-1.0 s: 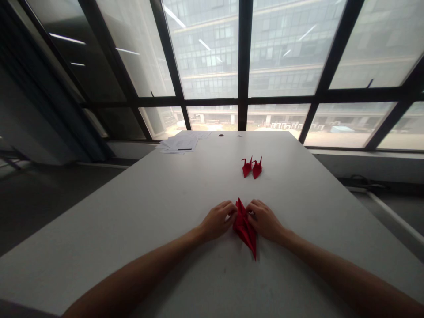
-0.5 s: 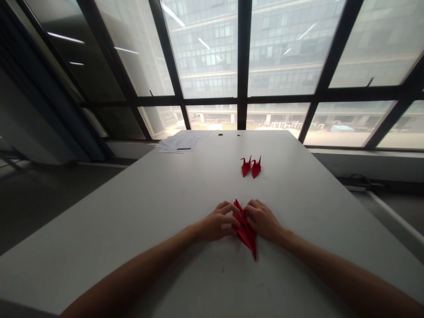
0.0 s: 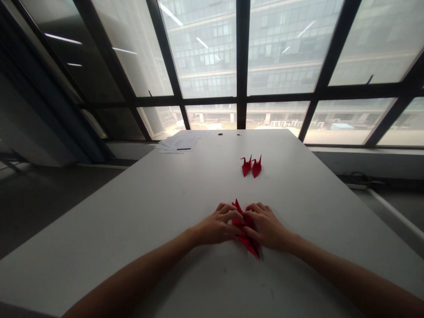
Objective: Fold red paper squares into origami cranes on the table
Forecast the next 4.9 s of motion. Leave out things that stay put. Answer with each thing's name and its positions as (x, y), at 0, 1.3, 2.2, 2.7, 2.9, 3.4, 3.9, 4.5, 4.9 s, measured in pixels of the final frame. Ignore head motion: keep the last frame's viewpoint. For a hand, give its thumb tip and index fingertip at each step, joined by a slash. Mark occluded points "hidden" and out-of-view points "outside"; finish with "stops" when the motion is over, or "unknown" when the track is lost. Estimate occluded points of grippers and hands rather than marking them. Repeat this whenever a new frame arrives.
partly folded red origami paper: (244, 228) (244, 227) (244, 219) (240, 215) (239, 214) (239, 214) stops
left hand: (239, 239)/(243, 236) (246, 231)/(242, 226) (238, 222)/(244, 217) (235, 220)/(243, 216) (235, 219)/(242, 215) (236, 219)/(242, 214) (236, 220)/(243, 208) stops
right hand: (246, 228)/(243, 220) (248, 224)/(242, 214) (251, 219)/(244, 214) (254, 209)/(252, 215) (254, 213)/(255, 217) (257, 212)/(254, 213) (245, 225)/(242, 206) (266, 202)/(260, 199) (255, 213)/(252, 213)

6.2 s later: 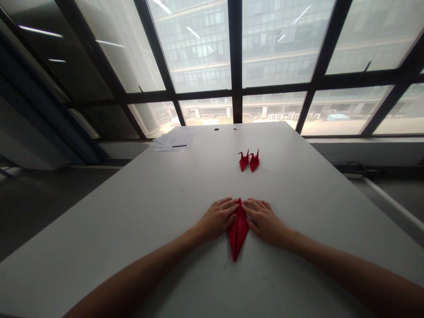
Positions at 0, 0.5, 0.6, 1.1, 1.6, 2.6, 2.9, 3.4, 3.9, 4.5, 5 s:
left hand: (235, 216)/(243, 206) (234, 217)/(243, 206) (234, 217)/(242, 206) (234, 218)/(243, 206) (234, 218)/(240, 204) (235, 219)/(243, 206) (235, 221)/(243, 208) (234, 223)/(241, 206) (235, 221)/(241, 206) (231, 226)/(240, 207) (231, 226)/(240, 209)

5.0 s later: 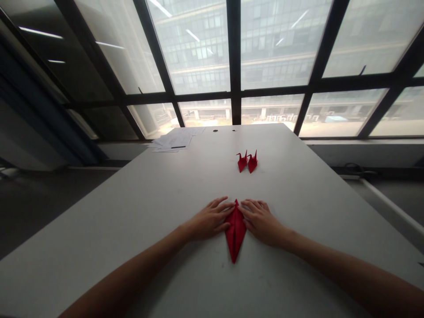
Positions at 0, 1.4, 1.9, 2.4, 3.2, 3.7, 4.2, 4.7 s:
partly folded red origami paper: (236, 230) (237, 211) (237, 211) (237, 212) (235, 207) stops
left hand: (229, 227)/(238, 210) (236, 229)/(239, 212) (237, 223)/(237, 213) (232, 213)/(236, 214) (231, 214)/(237, 205) (235, 227)/(243, 207) unknown
right hand: (246, 219)/(236, 208) (247, 212)/(241, 207) (244, 217)/(242, 218) (248, 210)/(245, 214) (244, 220)/(240, 221) (246, 223)/(238, 221) (251, 225)/(250, 229) (252, 205)/(245, 205)

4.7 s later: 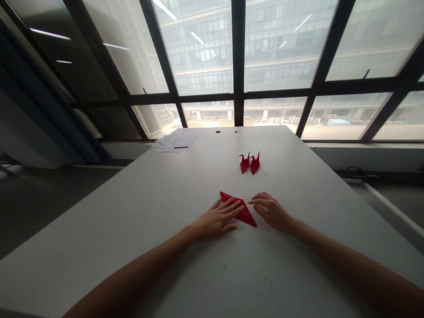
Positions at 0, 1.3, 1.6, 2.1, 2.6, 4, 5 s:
right hand: (254, 207)/(248, 207) (251, 218)/(240, 208) (250, 221)/(237, 213) (251, 221)/(252, 222) (259, 218)/(259, 225) (265, 222)/(265, 230) (247, 238)/(243, 212)

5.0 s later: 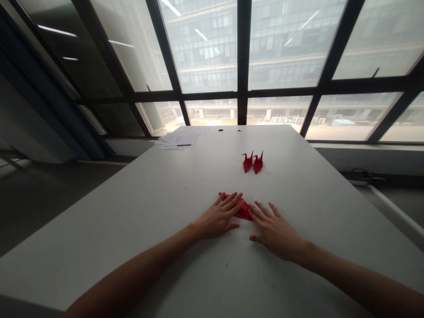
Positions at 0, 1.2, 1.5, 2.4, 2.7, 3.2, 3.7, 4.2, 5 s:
right hand: (249, 237)/(245, 211) (255, 243)/(249, 214) (252, 234)/(248, 208) (245, 248)/(242, 218) (246, 249)/(242, 218) (246, 246)/(243, 219) (259, 203)/(254, 201) (251, 210)/(249, 203) (250, 207)/(245, 206)

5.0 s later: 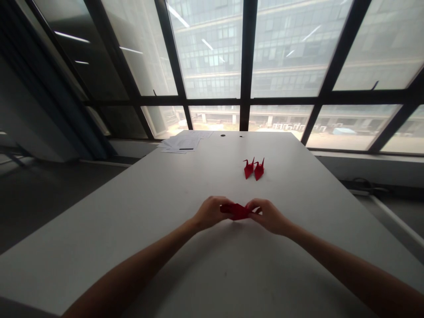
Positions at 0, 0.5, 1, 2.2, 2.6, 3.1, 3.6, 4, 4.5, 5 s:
partly folded red origami paper: (238, 211) (242, 219) (244, 219) (242, 216) (243, 215) (237, 216) (239, 212) (244, 215) (248, 219) (247, 220)
left hand: (234, 215)/(237, 208) (241, 232)/(246, 209) (243, 230)/(243, 225) (237, 224)/(245, 224) (238, 223)/(247, 221) (237, 232)/(233, 208) (246, 243)/(248, 217) (240, 228)/(248, 219) (241, 236)/(251, 223) (242, 237)/(253, 225)
right hand: (250, 214)/(246, 212) (255, 226)/(249, 225) (255, 222)/(255, 225) (266, 243)/(260, 215) (250, 238)/(245, 212) (248, 242)/(245, 214) (248, 240)/(245, 217) (259, 220)/(249, 217) (261, 220)/(251, 216) (254, 216)/(252, 217)

